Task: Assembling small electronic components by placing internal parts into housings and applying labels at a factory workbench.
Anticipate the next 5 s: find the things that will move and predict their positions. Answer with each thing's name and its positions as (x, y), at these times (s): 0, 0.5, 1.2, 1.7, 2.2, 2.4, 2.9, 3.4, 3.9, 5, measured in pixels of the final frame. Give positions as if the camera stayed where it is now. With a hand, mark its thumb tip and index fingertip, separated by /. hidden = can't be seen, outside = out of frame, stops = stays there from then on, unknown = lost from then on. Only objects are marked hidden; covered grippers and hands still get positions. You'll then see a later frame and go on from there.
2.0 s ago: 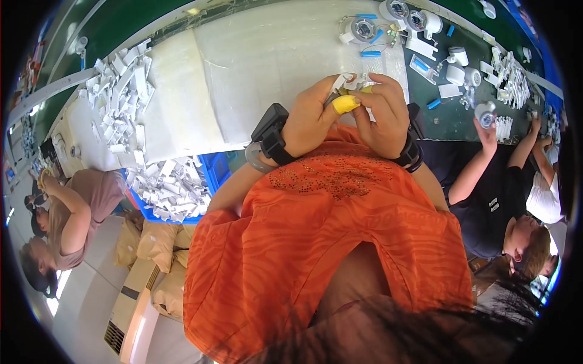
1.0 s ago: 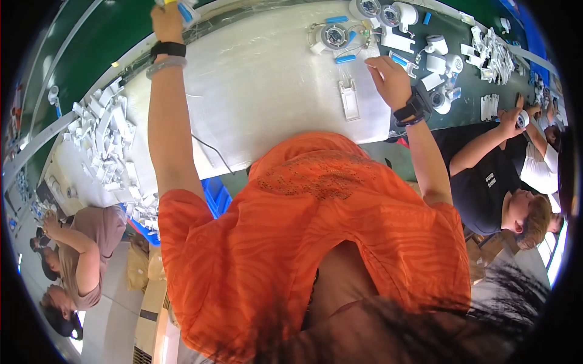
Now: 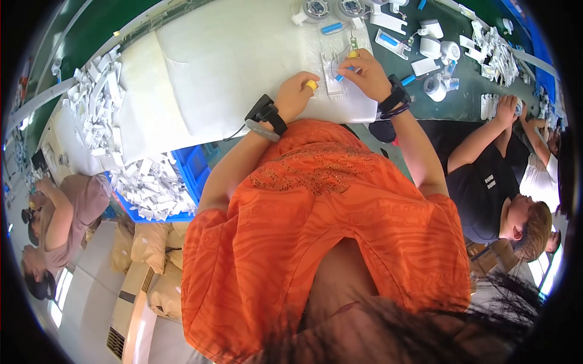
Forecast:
white rectangular plastic housing: (332, 75) (330, 84) (330, 78) (332, 60) (308, 79) (301, 85) (292, 79) (295, 78) (305, 70) (306, 70)
round white lamp head with wired blue battery: (352, 8) (345, 18) (344, 20) (341, 18) (348, 71) (350, 100) (340, 91) (323, 91) (321, 90) (333, 89)
left hand: (310, 86)/(316, 80) (321, 91)/(322, 81) (328, 93)/(322, 87) (342, 77)/(319, 63) (320, 71)/(316, 62) (305, 66)/(314, 62) (300, 86)/(303, 65) (295, 70)/(307, 54) (303, 87)/(313, 62) (311, 80)/(310, 62)
right hand: (342, 74)/(341, 64) (337, 77)/(332, 74) (333, 74)/(330, 68) (349, 47)/(338, 40) (339, 56)/(334, 53) (338, 78)/(332, 76) (332, 76)/(332, 67) (326, 77)/(326, 73) (326, 82)/(323, 75) (323, 79)/(321, 71)

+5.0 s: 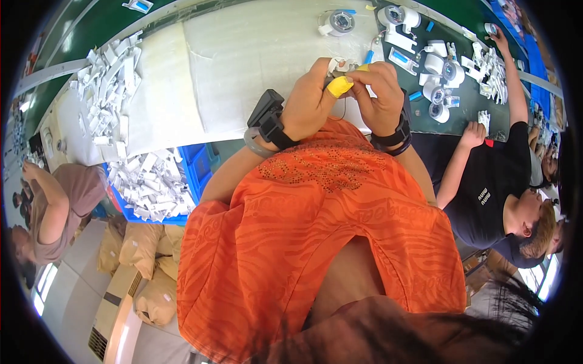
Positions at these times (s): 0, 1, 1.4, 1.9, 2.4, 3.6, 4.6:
white rectangular plastic housing: (338, 73) (337, 78) (338, 81) (333, 81) (244, 19) outside outside
round white lamp head with wired blue battery: (363, 91) (358, 95) (358, 98) (352, 100) (266, 16) outside outside
left hand: (342, 82)/(341, 67) (336, 84)/(340, 74) (341, 89)/(344, 78) (336, 85)/(339, 81) outside (292, 47)/(295, 39) (329, 59)/(337, 52)
right hand: (351, 83)/(351, 75) (350, 88)/(350, 80) (353, 91)/(351, 82) (342, 91)/(345, 82) (370, 45)/(372, 38) (467, 80)/(471, 66) (389, 73)/(381, 52)

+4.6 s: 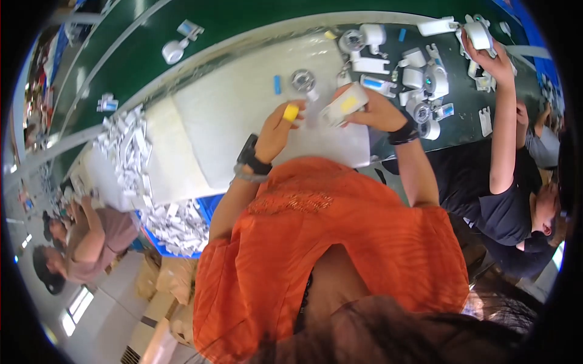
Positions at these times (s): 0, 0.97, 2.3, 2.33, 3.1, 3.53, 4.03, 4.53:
round white lamp head with wired blue battery: (303, 82) (303, 82) (303, 82) (303, 82) (303, 82) (303, 82) (294, 85) (283, 89)
white rectangular housing with yellow LED strip: (341, 112) (273, 140) (267, 119) (267, 117) (260, 128) (264, 114) (248, 123) (263, 130)
white rectangular housing with yellow LED strip: (346, 102) (294, 136) hidden hidden (286, 139) stops
left hand: (291, 115)/(300, 103) (267, 133)/(274, 125) (274, 144)/(265, 117) (273, 144)/(265, 117) (271, 139)/(252, 115) (267, 126)/(254, 118) (249, 123)/(254, 115) (257, 116)/(274, 123)
right hand: (350, 115)/(339, 94) (318, 136)/(309, 117) (277, 143)/(277, 141) (277, 143)/(277, 141) (343, 146)/(342, 143) (298, 103)/(302, 96) (285, 85)/(291, 80) (277, 132)/(265, 129)

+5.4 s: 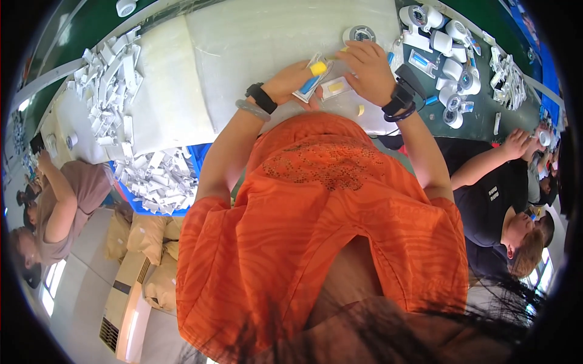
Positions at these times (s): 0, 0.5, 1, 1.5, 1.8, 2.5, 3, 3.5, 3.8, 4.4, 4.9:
round white lamp head with wired blue battery: (361, 37) (357, 56) (353, 80) (346, 110) (346, 113) (346, 115) (341, 109) (326, 13) hidden hidden hidden
white rectangular housing with yellow LED strip: (312, 81) (310, 58) (334, 69) (337, 98) (338, 105) (341, 110) (336, 103) (311, 7) outside stops
white rectangular housing with yellow LED strip: (335, 87) (335, 87) (335, 87) (335, 87) (335, 87) (335, 87) (335, 87) (335, 87) (335, 87) (330, 68) (338, 75)
round white lamp head with wired blue battery: (414, 16) (414, 16) (414, 16) (414, 16) (414, 16) (414, 16) (414, 16) (414, 16) (414, 16) (413, 25) (377, 51)
left hand: (320, 72)/(324, 79) (317, 62)/(317, 53) (333, 76)/(343, 54) (336, 93)/(348, 62) (338, 96)/(348, 68) (346, 94)/(353, 66) (342, 81)/(350, 67) outside (283, 4)/outside (336, 69)/(330, 64) (337, 50)/(345, 64)
right hand: (346, 69)/(338, 55) (341, 57)/(337, 51) (357, 75)/(359, 67) (354, 89)/(358, 82) (354, 91)/(358, 86) (359, 91)/(361, 87) (352, 86)/(355, 83) (388, 55)/(392, 48) (412, 70)/(415, 65) (376, 67)/(381, 66) (342, 84)/(345, 82)

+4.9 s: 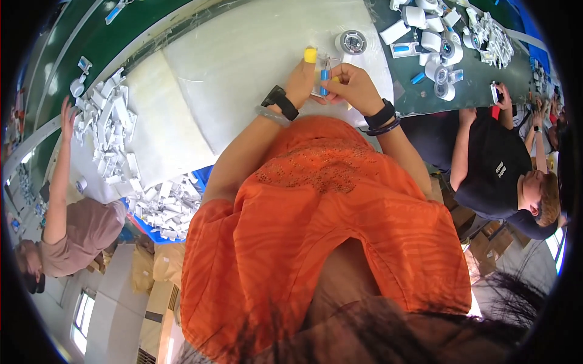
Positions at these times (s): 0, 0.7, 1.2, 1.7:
white rectangular housing with yellow LED strip: (318, 76) (309, 75) (311, 86) (299, 72)
left hand: (311, 52)/(324, 63) (297, 53)/(311, 60) (304, 61)/(317, 81) (291, 58)/(305, 61)
right hand: (323, 83)/(327, 80) (319, 93)/(317, 89) (360, 96)/(362, 97) (353, 86)/(353, 81)

